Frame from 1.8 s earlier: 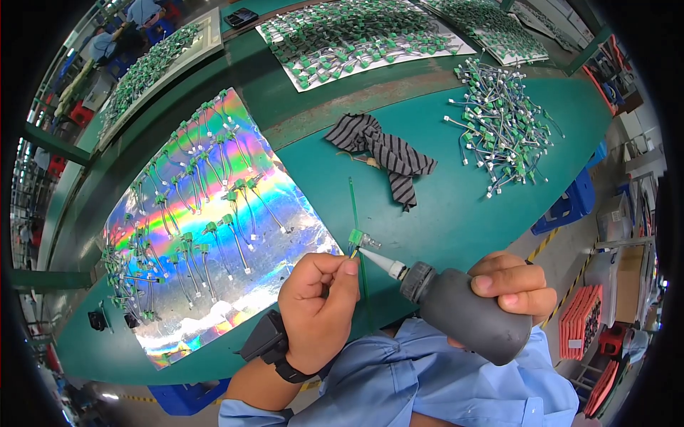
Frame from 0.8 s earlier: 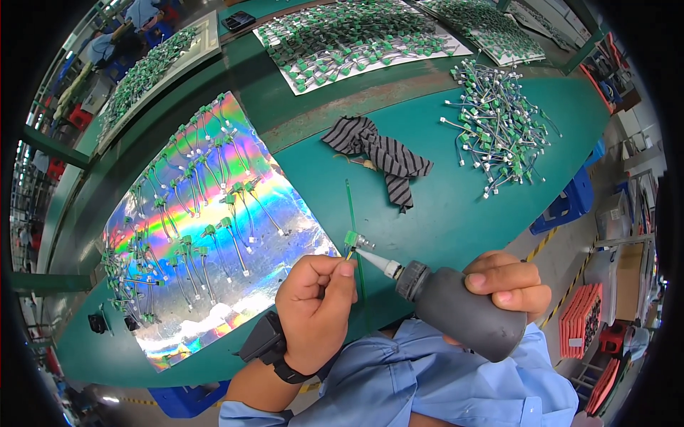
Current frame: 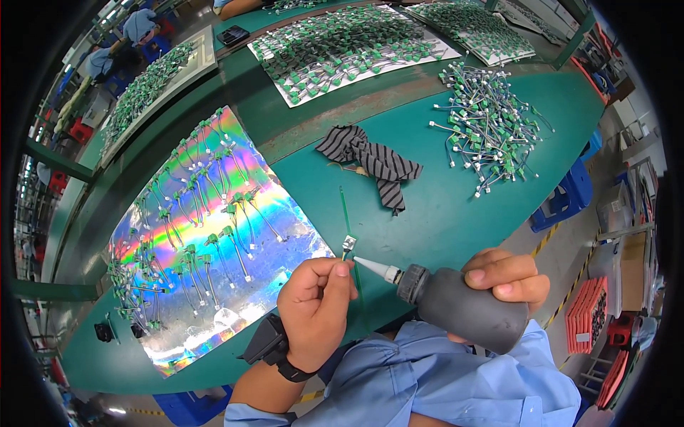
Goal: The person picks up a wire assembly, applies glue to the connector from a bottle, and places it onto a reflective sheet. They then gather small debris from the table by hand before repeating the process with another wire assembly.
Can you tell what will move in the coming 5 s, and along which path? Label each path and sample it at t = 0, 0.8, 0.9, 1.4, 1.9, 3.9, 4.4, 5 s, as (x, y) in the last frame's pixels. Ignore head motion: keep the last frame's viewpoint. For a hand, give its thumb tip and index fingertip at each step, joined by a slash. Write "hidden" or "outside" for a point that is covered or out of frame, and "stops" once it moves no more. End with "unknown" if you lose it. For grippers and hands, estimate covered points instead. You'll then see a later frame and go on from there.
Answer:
dark glue bottle with white nozzle: (460, 304) (494, 300) (515, 294) (520, 289) (490, 298) (466, 305) stops
left hand: (343, 270)/(347, 267) (312, 264)/(322, 270) (323, 256)/(328, 265) (313, 259)/(311, 270) (336, 271)/(340, 273) (352, 282)/(349, 277) unknown
right hand: (437, 335)/(504, 291) (447, 330)/(515, 285) (465, 325)/(534, 281) (474, 314)/(539, 272) (465, 337)/(528, 276) (451, 328)/(506, 290) (441, 341)/(502, 288) (447, 334)/(506, 288)

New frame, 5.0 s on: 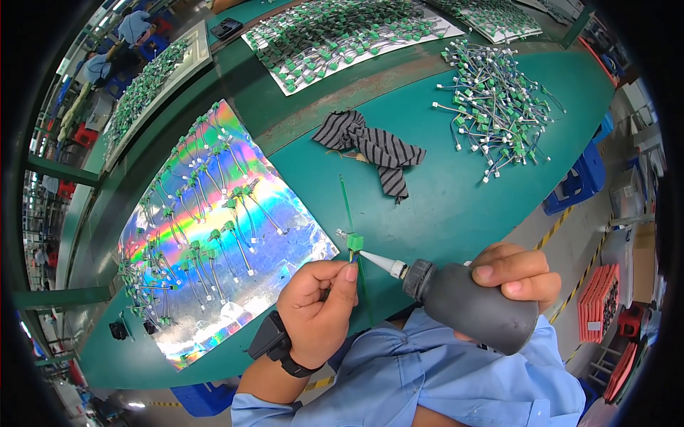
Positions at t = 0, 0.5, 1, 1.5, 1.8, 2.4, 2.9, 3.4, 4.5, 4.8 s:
dark glue bottle with white nozzle: (470, 304) (494, 273) (520, 227) (522, 207) (522, 203) (494, 181) (469, 173) (457, 180) (516, 190) (508, 209)
wire assembly with green connector: (355, 246) (350, 243) (389, 243) stops
gray and black striped cloth: (372, 147) (372, 147) (372, 147) (372, 147) (370, 141) (364, 150) (372, 159) (374, 167) (353, 162) (353, 162)
left hand: (351, 276)/(348, 271) (344, 267)/(347, 267) (383, 261)/(375, 264) (377, 203)/(367, 185) (378, 168)/(376, 147) (359, 167)/(349, 157) (365, 179)/(352, 157) (360, 176)/(362, 164) (365, 229)/(355, 219) (381, 259)/(376, 255)
right hand: (450, 332)/(511, 290) (479, 308)/(527, 244) (553, 255)/(535, 201) (546, 222)/(529, 193) (548, 218)/(532, 187) (515, 191)/(505, 167) (491, 184)/(482, 157) (469, 192)/(476, 165) (537, 210)/(520, 173) (531, 229)/(522, 190)

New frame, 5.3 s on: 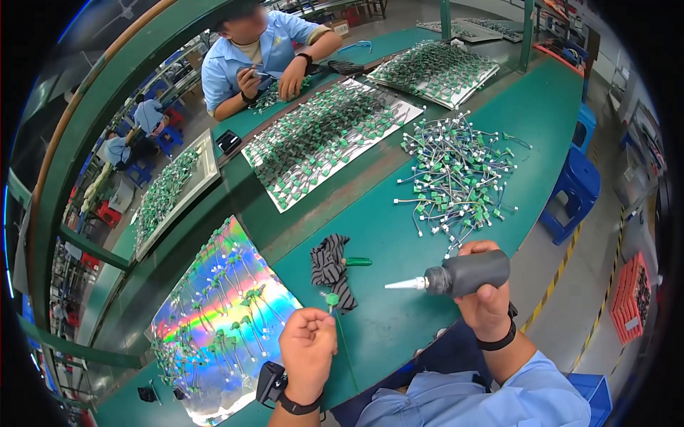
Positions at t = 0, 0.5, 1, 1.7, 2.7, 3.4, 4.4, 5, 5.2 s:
dark glue bottle with white nozzle: (467, 273) (449, 311) (420, 330) (417, 333) (417, 332) (476, 248) (422, 284) stops
wire assembly with green connector: (331, 302) (320, 307) (328, 311) (328, 311) (331, 312) (322, 314) (319, 321) (325, 325) (329, 321)
left hand: (332, 317)/(329, 318) (317, 321)/(314, 326) (325, 327)/(323, 331) (326, 328)/(322, 331) (328, 330)/(322, 333) (321, 329)/(321, 331) (317, 335)/(318, 336) (325, 337)/(324, 340) (328, 337)/(326, 336)
right hand: (489, 290)/(477, 246) (452, 345)/(478, 276) (431, 337)/(449, 312) (427, 346)/(442, 319) (426, 343)/(440, 320) (502, 268)/(491, 241) (426, 304)/(447, 266) (346, 370)/(340, 323) (346, 368)/(338, 324)

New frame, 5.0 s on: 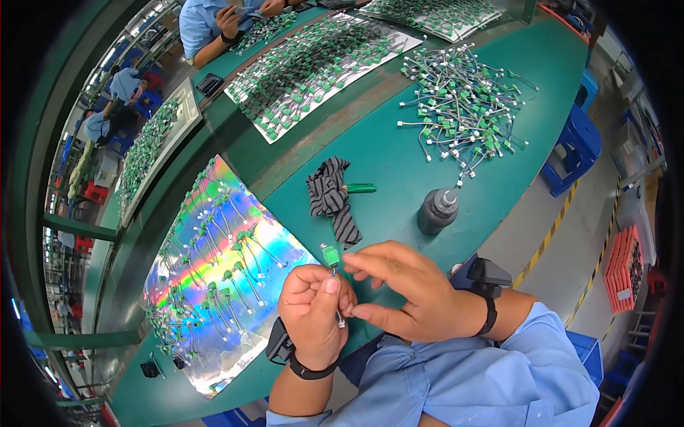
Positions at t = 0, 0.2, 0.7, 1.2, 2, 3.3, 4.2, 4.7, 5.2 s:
wire assembly with green connector: (331, 258) (335, 254) (325, 239) (228, 332) (204, 336) stops
wire assembly with green connector: hidden hidden hidden hidden hidden (497, 136) (358, 284) (380, 268) (400, 282)
left hand: (332, 276)/(330, 279) (335, 275)/(332, 274) (345, 252)/(343, 243) (258, 332)/(253, 331) (252, 340)/(253, 344) (368, 266)/(360, 275) (380, 297)/(376, 276) (383, 282)/(382, 275) (390, 300)/(395, 296)
right hand: (358, 314)/(350, 256) (359, 312)/(348, 257) (362, 290)/(359, 278) (365, 314)/(364, 302) (376, 304)/(374, 298) (519, 145)/(517, 149) (388, 306)/(382, 301) (396, 284)/(387, 257) (415, 277)/(396, 276)

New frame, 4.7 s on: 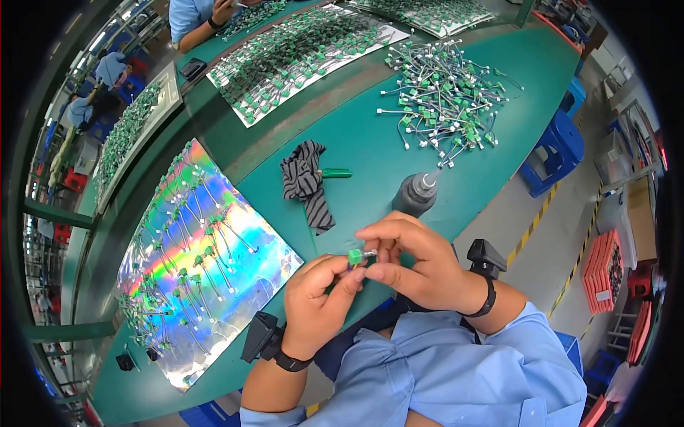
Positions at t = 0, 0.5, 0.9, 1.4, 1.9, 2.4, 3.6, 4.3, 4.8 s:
dark glue bottle with white nozzle: (415, 195) (415, 195) (415, 195) (415, 195) (415, 195) (421, 206) (503, 173) (404, 290) (399, 297)
wire assembly with green connector: (356, 257) (376, 272) (382, 291) (379, 288) (339, 249) (317, 228) (307, 229) (312, 234) (316, 236)
left hand: (359, 272)/(358, 265) (367, 291)/(372, 287) (349, 293)/(366, 300) (363, 295)/(368, 290) (331, 264)/(333, 260) (310, 247)/(313, 250) (303, 246)/(304, 253) (318, 263)/(309, 260) unknown
right hand: (372, 274)/(364, 246) (393, 267)/(373, 265) (402, 276)/(385, 284) (399, 283)/(377, 277) (417, 266)/(415, 248) (411, 235)/(417, 190) (541, 193)/(508, 130) (403, 340)/(452, 273) (399, 332)/(437, 287)

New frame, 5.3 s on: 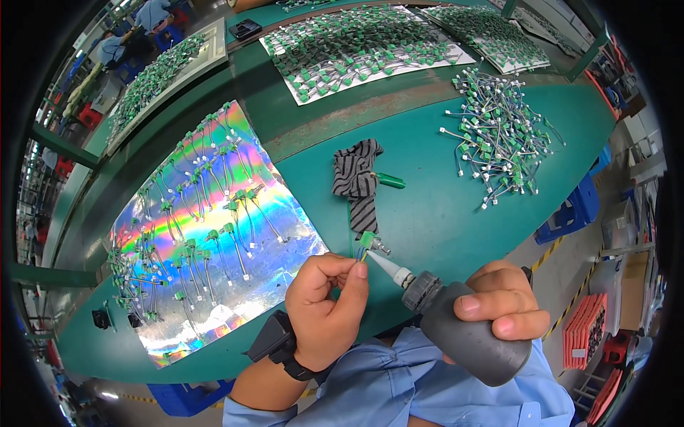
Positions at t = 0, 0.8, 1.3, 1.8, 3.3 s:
dark glue bottle with white nozzle: (468, 328) (468, 332) (472, 330) (472, 330) (494, 328)
right hand: (433, 352)/(496, 322) (471, 329)/(498, 322) (447, 344)/(499, 322) (438, 354)/(502, 323) (454, 360)/(522, 316)

